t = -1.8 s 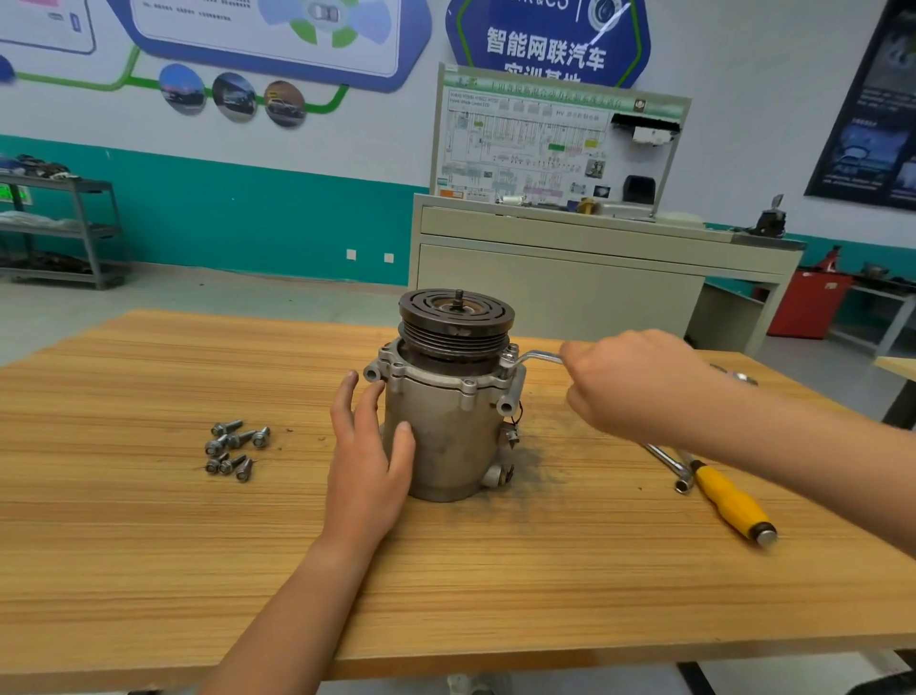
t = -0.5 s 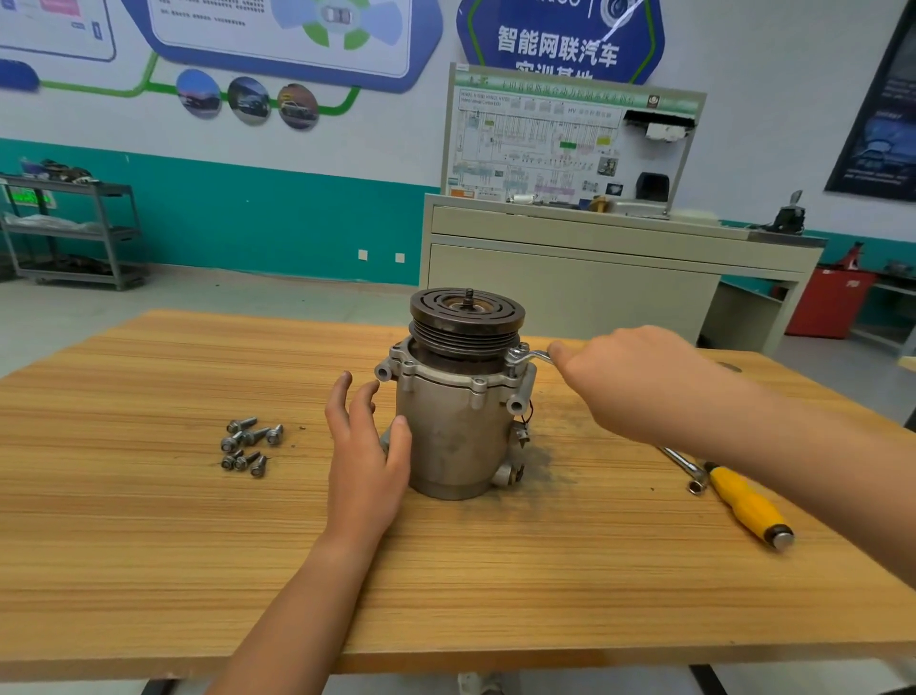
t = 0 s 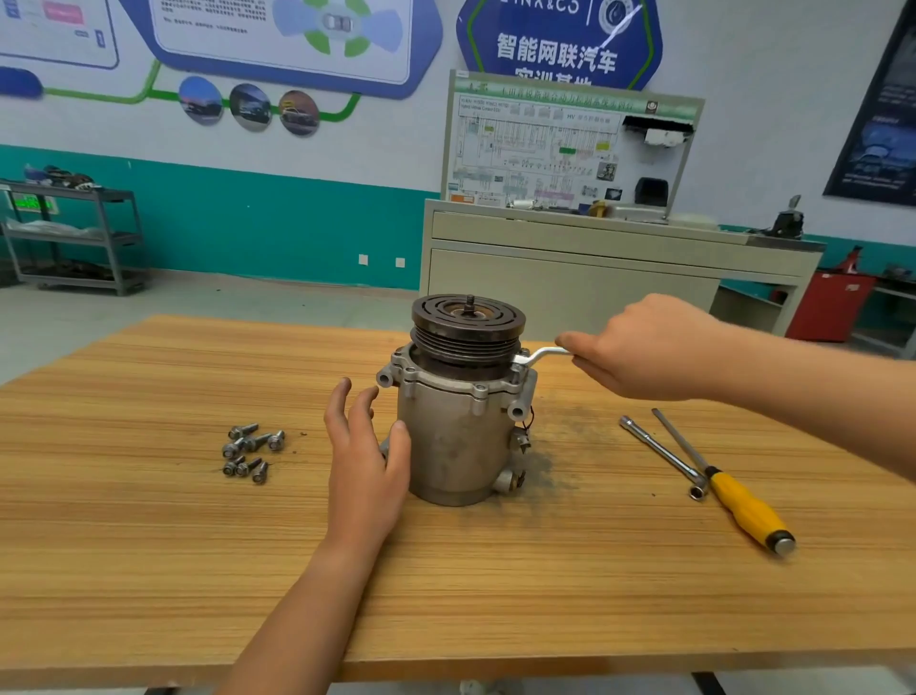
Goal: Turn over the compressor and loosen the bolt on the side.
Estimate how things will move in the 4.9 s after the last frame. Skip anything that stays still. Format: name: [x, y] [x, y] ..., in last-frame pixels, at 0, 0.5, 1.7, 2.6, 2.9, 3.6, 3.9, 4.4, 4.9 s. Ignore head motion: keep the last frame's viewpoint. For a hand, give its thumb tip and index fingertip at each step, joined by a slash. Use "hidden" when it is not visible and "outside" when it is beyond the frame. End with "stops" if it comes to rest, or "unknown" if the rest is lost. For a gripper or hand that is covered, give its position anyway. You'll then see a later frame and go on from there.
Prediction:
metal compressor with pulley: [461, 406] [465, 408] [461, 406] [489, 422] [476, 413] [459, 410] stops
offset ring wrench: [608, 344] [582, 413] [556, 422] [634, 476] [614, 477] [624, 419] [634, 411] [626, 411] [633, 364]
short steel bolt: [518, 364] hidden [206, 465] [222, 471] stops
left hand: [397, 419]/[377, 382] [531, 373]/[532, 354] [214, 464]/[216, 442] [508, 389]/[423, 355] [460, 373]/[400, 339] [417, 378]/[375, 341] [427, 386]/[382, 347] [484, 410]/[403, 345] [507, 426]/[417, 325]
right hand: [567, 350]/[557, 333] [551, 364]/[541, 375] [530, 377]/[525, 384] [622, 445]/[601, 439] [600, 451]/[593, 424] [590, 403]/[560, 348] [618, 408]/[554, 334] [604, 411]/[555, 336] [617, 378]/[563, 332]

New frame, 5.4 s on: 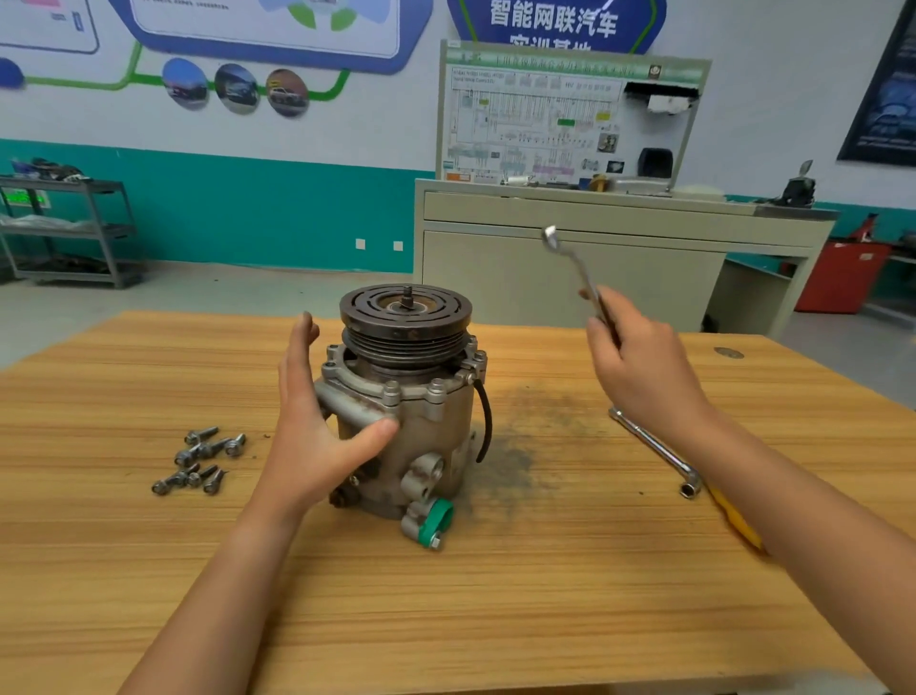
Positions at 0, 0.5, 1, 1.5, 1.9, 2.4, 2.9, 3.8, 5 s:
metal compressor with pulley: [405, 408] [405, 408] [407, 409] [422, 407] stops
offset ring wrench: [604, 312] [593, 371] [590, 364] [574, 323] [583, 318] [592, 373] [578, 334] [578, 329] [611, 350]
left hand: [401, 427]/[310, 305] [395, 425]/[295, 316] [414, 419]/[316, 315] [397, 415]/[328, 306] [395, 410]/[318, 308] [401, 411]/[334, 322] stops
right hand: [586, 318]/[572, 297] [571, 361]/[529, 335] [546, 379]/[529, 334] [586, 333]/[548, 317] [557, 298]/[549, 253] [574, 367]/[536, 341] [545, 346]/[549, 344] [574, 337]/[560, 335] [587, 341]/[584, 351]

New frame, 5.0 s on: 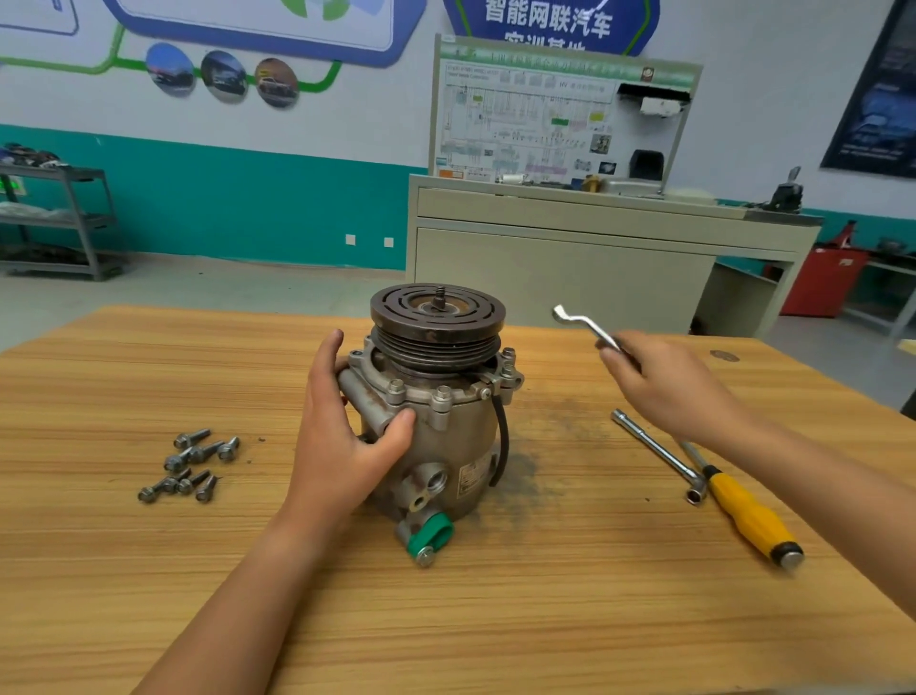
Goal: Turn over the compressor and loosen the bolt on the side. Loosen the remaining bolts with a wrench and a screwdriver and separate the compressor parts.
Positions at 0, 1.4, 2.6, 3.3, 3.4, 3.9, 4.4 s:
metal compressor with pulley: [432, 413] [448, 423] [459, 423] [458, 421] [456, 421] [433, 422] [433, 422]
offset ring wrench: [625, 355] [595, 393] [666, 479] [656, 481] stops
L-shaped socket wrench: [660, 451] [660, 451] [660, 451] [691, 418] [707, 399] [565, 376] [385, 332]
left hand: [412, 415]/[345, 322] [466, 424]/[378, 356] [452, 430]/[358, 352] [458, 429]/[349, 348] [451, 429]/[342, 345] [364, 369]/[345, 305] [325, 280]/[349, 259]
right hand: [599, 345]/[594, 355] [533, 387]/[467, 340] [647, 451]/[643, 444] [675, 423]/[673, 420] [673, 393]/[671, 393] [486, 351]/[540, 347] [418, 327]/[467, 293]

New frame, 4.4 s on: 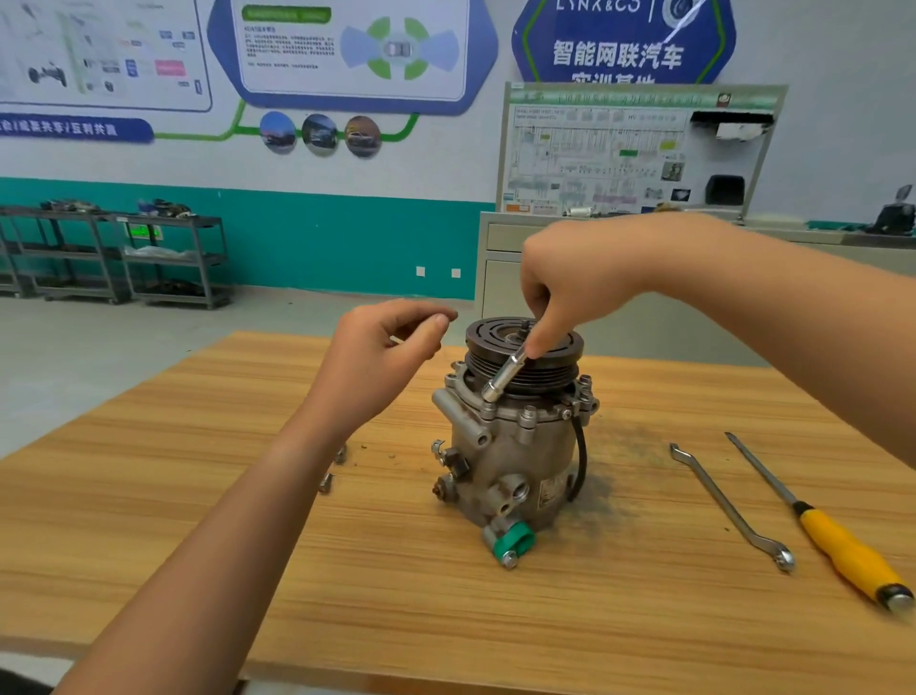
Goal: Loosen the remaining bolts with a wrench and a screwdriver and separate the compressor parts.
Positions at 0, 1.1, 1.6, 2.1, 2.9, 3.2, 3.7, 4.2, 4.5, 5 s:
L-shaped socket wrench: [520, 355] [505, 320] [509, 322] [513, 322] [517, 328] [517, 358] [511, 320] [521, 324] [528, 327] [501, 323]
left hand: [439, 316]/[459, 299] [514, 347]/[508, 337] [537, 229]/[523, 240] [502, 228]/[529, 224] [483, 183]/[504, 254] [479, 187]/[517, 229] [510, 201]/[529, 211] [472, 191]/[505, 225] [550, 247]/[553, 233] [504, 227]/[516, 226]
right hand: [511, 353]/[553, 326] [482, 198]/[463, 240] [483, 152]/[463, 217] [499, 286]/[472, 281] [484, 292]/[499, 319] [495, 294]/[510, 323] [481, 306]/[488, 334] [511, 306]/[510, 294] [527, 320]/[526, 305] [467, 309]/[483, 338]

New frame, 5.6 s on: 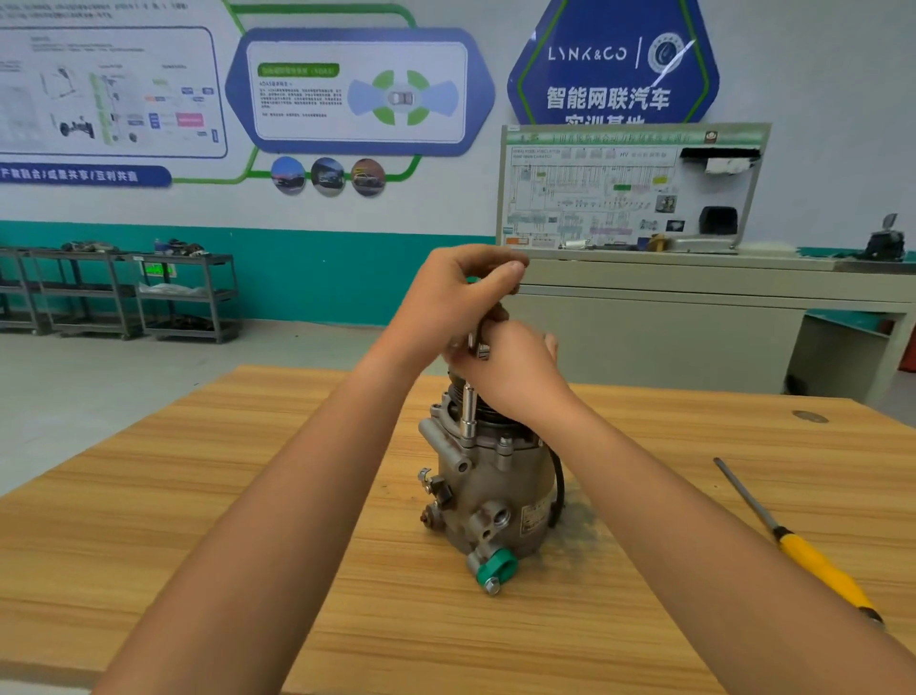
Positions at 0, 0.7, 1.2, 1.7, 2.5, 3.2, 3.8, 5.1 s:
left hand: [513, 264]/[531, 256] [442, 256]/[451, 238] [490, 281]/[486, 301] [479, 296]/[495, 296] [486, 305]/[488, 301] [487, 300]/[484, 308] [483, 299]/[495, 287] [489, 313]/[490, 310]
right hand: [449, 336]/[457, 343] [447, 331]/[457, 363] [446, 337]/[450, 346] [447, 323]/[445, 315] [459, 314]/[472, 325] [455, 326]/[457, 342] [455, 323]/[462, 341] [453, 339]/[465, 352]

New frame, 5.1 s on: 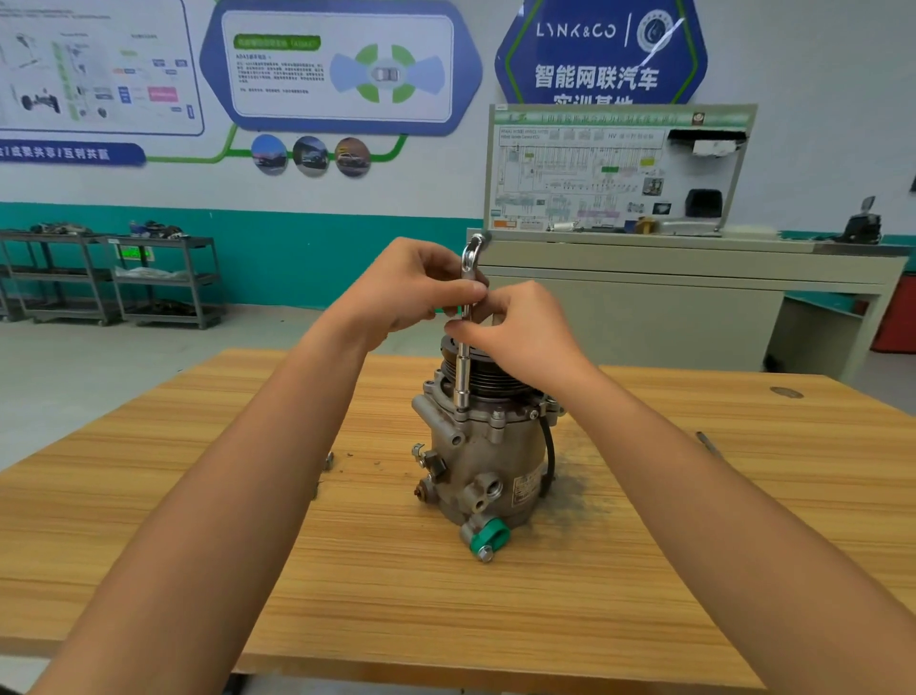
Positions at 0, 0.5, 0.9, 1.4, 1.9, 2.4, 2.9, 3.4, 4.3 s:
left hand: [481, 288]/[482, 285] [477, 294]/[467, 293] [468, 294]/[465, 282] [480, 292]/[473, 277] [471, 278]/[459, 268] [486, 273]/[482, 260] [481, 273]/[468, 267] [479, 274]/[477, 253] [470, 264]/[458, 269]
right hand: [445, 315]/[457, 328] [440, 325]/[452, 333] [434, 328]/[451, 343] [437, 326]/[455, 337] [433, 319]/[448, 324] [437, 315]/[460, 326] [439, 303]/[451, 301] [445, 301]/[455, 303] [440, 319]/[456, 327]

